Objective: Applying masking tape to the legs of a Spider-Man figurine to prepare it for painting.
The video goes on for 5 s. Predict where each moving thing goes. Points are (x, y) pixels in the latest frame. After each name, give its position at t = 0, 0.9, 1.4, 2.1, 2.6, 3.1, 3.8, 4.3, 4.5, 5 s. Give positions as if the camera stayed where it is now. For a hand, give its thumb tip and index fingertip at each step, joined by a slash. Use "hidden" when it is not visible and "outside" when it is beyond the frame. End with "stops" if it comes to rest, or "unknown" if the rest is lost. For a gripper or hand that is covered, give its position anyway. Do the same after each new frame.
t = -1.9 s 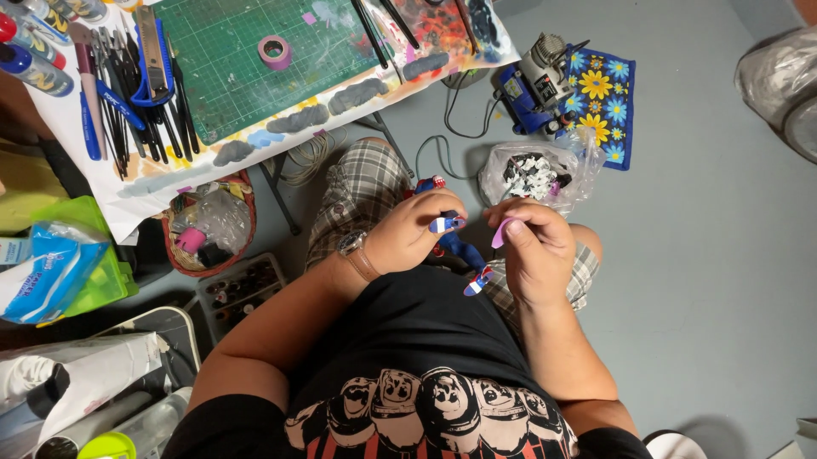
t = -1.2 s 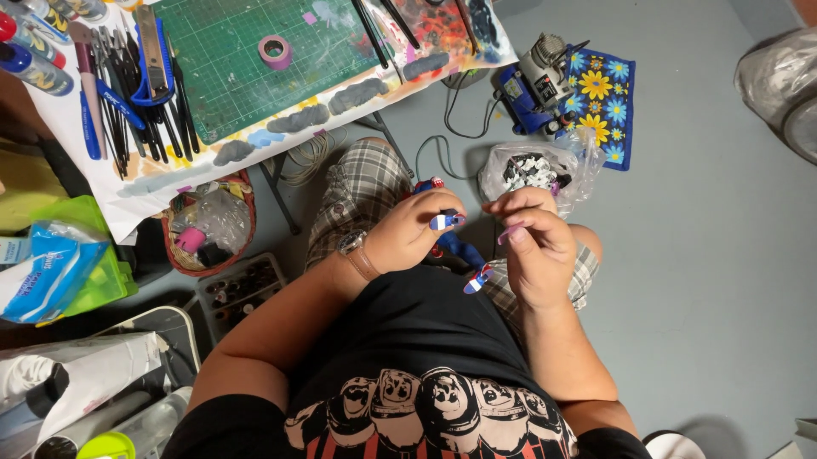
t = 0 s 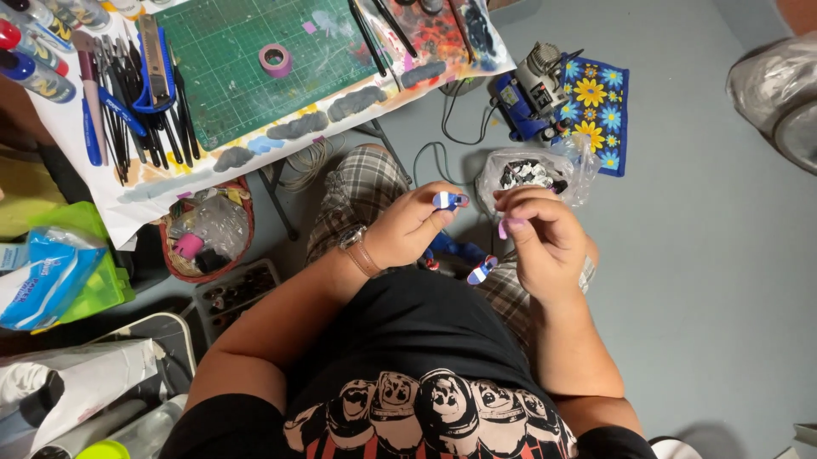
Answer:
Spider-Man figurine: (443, 244) (428, 259) (439, 261) (446, 260) (447, 260) (449, 257) (451, 252) (453, 251) (452, 251) (429, 247)
purple masking tape strip: (507, 226) (478, 208) (474, 208) (470, 211) (468, 208) (468, 207) (466, 204) (466, 196) (466, 192) (466, 184)
left hand: (451, 206)/(466, 207) (469, 204)/(473, 203) (472, 209)/(473, 207) (461, 208)/(471, 205) (457, 209)/(471, 205) (457, 208)/(472, 201) (458, 207)/(466, 201) (470, 206)/(468, 204) (469, 199)/(467, 205) (460, 180)/(458, 195)
right hand: (510, 218)/(512, 216) (484, 210)/(506, 173) (478, 209)/(504, 175) (478, 211)/(500, 184) (480, 211)/(500, 187) (480, 208)/(501, 186) (477, 204)/(502, 184) (471, 201)/(500, 180) (472, 201)/(499, 180) (475, 195)/(488, 188)

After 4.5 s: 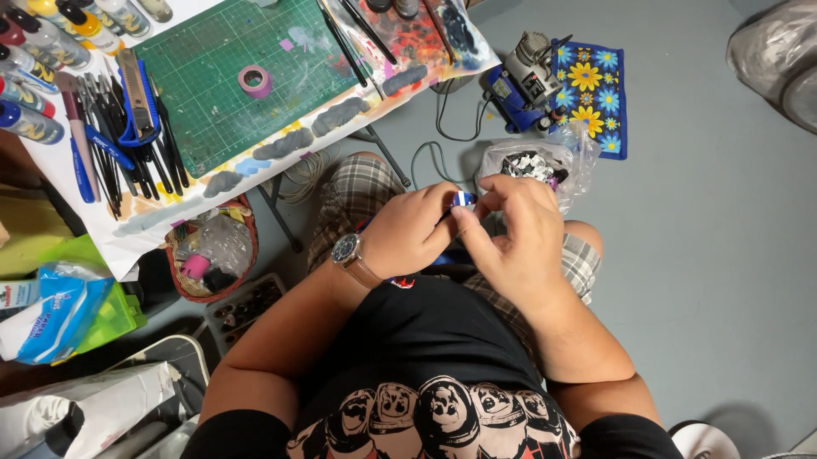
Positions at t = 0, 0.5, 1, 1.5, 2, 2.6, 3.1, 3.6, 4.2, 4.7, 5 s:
Spider-Man figurine: (444, 259) (420, 257) (422, 256) (425, 258) (425, 258) (425, 259) (394, 263) (387, 264) (398, 268) stops
purple masking tape strip: (452, 199) (451, 190) (448, 190) (446, 194) (447, 193) (448, 196) (439, 180) (435, 178) (439, 196) (440, 210) (443, 212)
left hand: (456, 205)/(455, 211) (446, 186)/(445, 201) (459, 194)/(447, 207) (455, 196)/(449, 205) (451, 190)/(445, 206) (454, 190)/(440, 210) (445, 193)/(432, 210) (449, 184)/(424, 213) (447, 193)/(418, 227) (451, 204)/(427, 231) (450, 201)/(427, 236)
right hand: (458, 208)/(483, 185) (461, 202)/(474, 193) (464, 189)/(472, 204) (462, 191)/(471, 207) (464, 192)/(472, 208) (462, 197)/(470, 211) (461, 188)/(463, 195) (459, 189)/(458, 193) (457, 201)/(463, 213) (459, 210)/(461, 215) (459, 210)/(465, 199)

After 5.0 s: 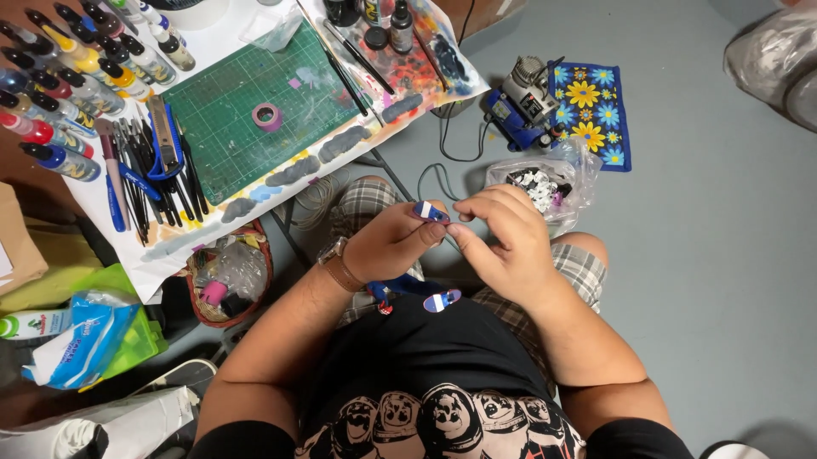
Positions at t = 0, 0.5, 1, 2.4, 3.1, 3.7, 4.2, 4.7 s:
Spider-Man figurine: (401, 283) (400, 284) (407, 285) (422, 279) (420, 285) (422, 284) (404, 283) (392, 290)
purple masking tape strip: (437, 225) (441, 228) (449, 232) (450, 220) (451, 228) (452, 217) (453, 209) (464, 207)
left hand: (443, 214)/(424, 249) (445, 219)/(426, 256) (447, 223)/(441, 246) (447, 213)/(442, 233) (453, 220)/(440, 242) (458, 228)/(444, 243) (461, 212)/(451, 225) (468, 222)/(472, 232)
right hand: (452, 222)/(457, 212) (453, 229)/(455, 220) (450, 240)/(454, 236) (455, 220)/(462, 226) (457, 227)/(462, 230) (472, 231)/(465, 225) (466, 216)/(468, 200) (478, 208)/(484, 209)

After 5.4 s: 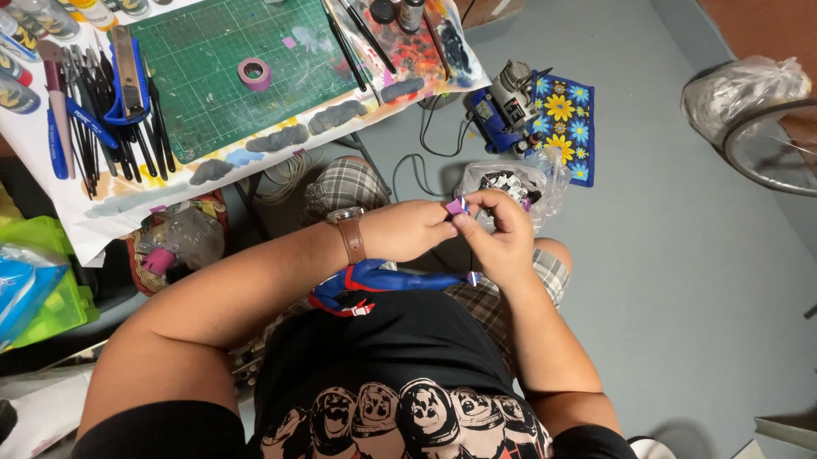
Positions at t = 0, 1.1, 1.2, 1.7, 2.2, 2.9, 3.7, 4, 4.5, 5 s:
Spider-Man figurine: (370, 278) (344, 275) (344, 275) (343, 274) (341, 274) (342, 274) (342, 278) (341, 280) (343, 283) (347, 284)
purple masking tape strip: (454, 207) (427, 228) (428, 228) (426, 227) (424, 226) (423, 227) (424, 230) (425, 230) (431, 234) (434, 235)
left hand: (459, 216)/(450, 234) (431, 240)/(410, 254) (431, 240)/(410, 254) (428, 238)/(409, 254) (426, 238)/(408, 254) (425, 238)/(406, 254) (425, 243)/(405, 259) (424, 244)/(406, 259) (432, 243)/(414, 259) (436, 244)/(414, 258)
right hand: (455, 214)/(466, 199) (437, 217)/(430, 213) (435, 218)/(431, 214) (428, 220)/(437, 217) (428, 221)/(437, 218) (428, 222)/(436, 219) (429, 218)/(435, 218) (438, 205)/(437, 205) (428, 235)/(432, 227) (449, 218)/(435, 223)

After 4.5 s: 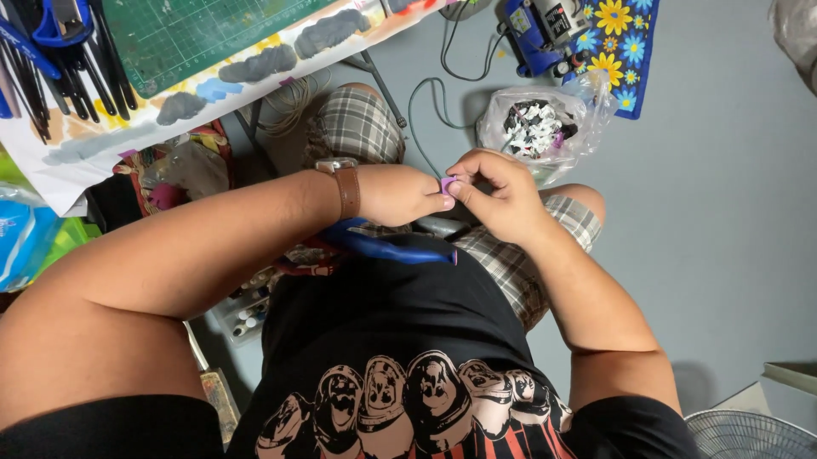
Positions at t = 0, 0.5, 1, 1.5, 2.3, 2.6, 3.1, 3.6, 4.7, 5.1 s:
Spider-Man figurine: (349, 238) (352, 240) (352, 238) (348, 236) (350, 231) (352, 235) (350, 234) (334, 247) (248, 224) (309, 218)
purple masking tape roll: hidden hidden hidden hidden hidden outside outside outside outside (338, 139)
purple masking tape strip: (449, 185) (452, 187) (452, 184) (447, 177) (447, 169) (448, 174) (440, 172) (425, 189) hidden hidden
left hand: (450, 196)/(428, 212) (454, 197)/(428, 211) (452, 193)/(432, 205) (444, 195)/(425, 210) (444, 198)/(419, 209) (445, 198)/(420, 210) (442, 200)/(420, 211) (435, 206)/(406, 222) (252, 154)/(255, 164) (336, 148)/(322, 119)
right hand: (445, 187)/(450, 178) (471, 167)/(454, 172) (472, 160)/(451, 170) (455, 172)/(447, 170) (447, 181)/(453, 180) (445, 187)/(452, 184) (442, 188)/(456, 192) (434, 199)/(430, 195) outside (354, 154)/(349, 148)

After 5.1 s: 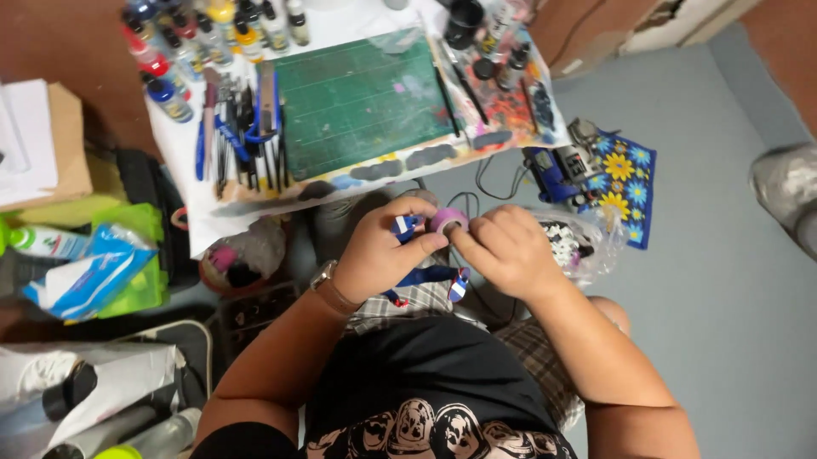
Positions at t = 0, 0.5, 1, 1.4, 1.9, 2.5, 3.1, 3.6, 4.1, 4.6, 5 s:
Spider-Man figurine: (411, 277) (457, 293) (483, 281) (476, 281) (471, 288) (392, 233) (422, 285) (415, 285) (404, 277) (430, 281) (449, 297)
purple masking tape roll: (448, 223) (498, 254) (517, 243) (508, 242) (494, 249) hidden hidden (465, 224) (407, 130) (412, 125) (412, 125)
purple masking tape strip: hidden hidden hidden (532, 242) (523, 256) (522, 247) (513, 223) (505, 202) (402, 90) (491, 194) hidden
left hand: (441, 229)/(436, 209) (496, 243)/(499, 238) (506, 256)/(516, 237) (504, 253)/(498, 246) (492, 249)/(510, 241) (477, 253)/(499, 239) (474, 230)/(481, 225) (458, 220)/(458, 190) (438, 215)/(434, 218) (476, 226)/(465, 226) (499, 263)/(509, 267)
right hand: (458, 234)/(452, 230) (511, 264)/(509, 252) (538, 237)/(535, 246) (552, 241)/(553, 250) (550, 259)/(557, 267) (529, 254)/(550, 223) (503, 272)/(498, 267) (468, 224)/(502, 167) (408, 132)/(411, 81) (457, 236)/(475, 153) (511, 261)/(532, 226)

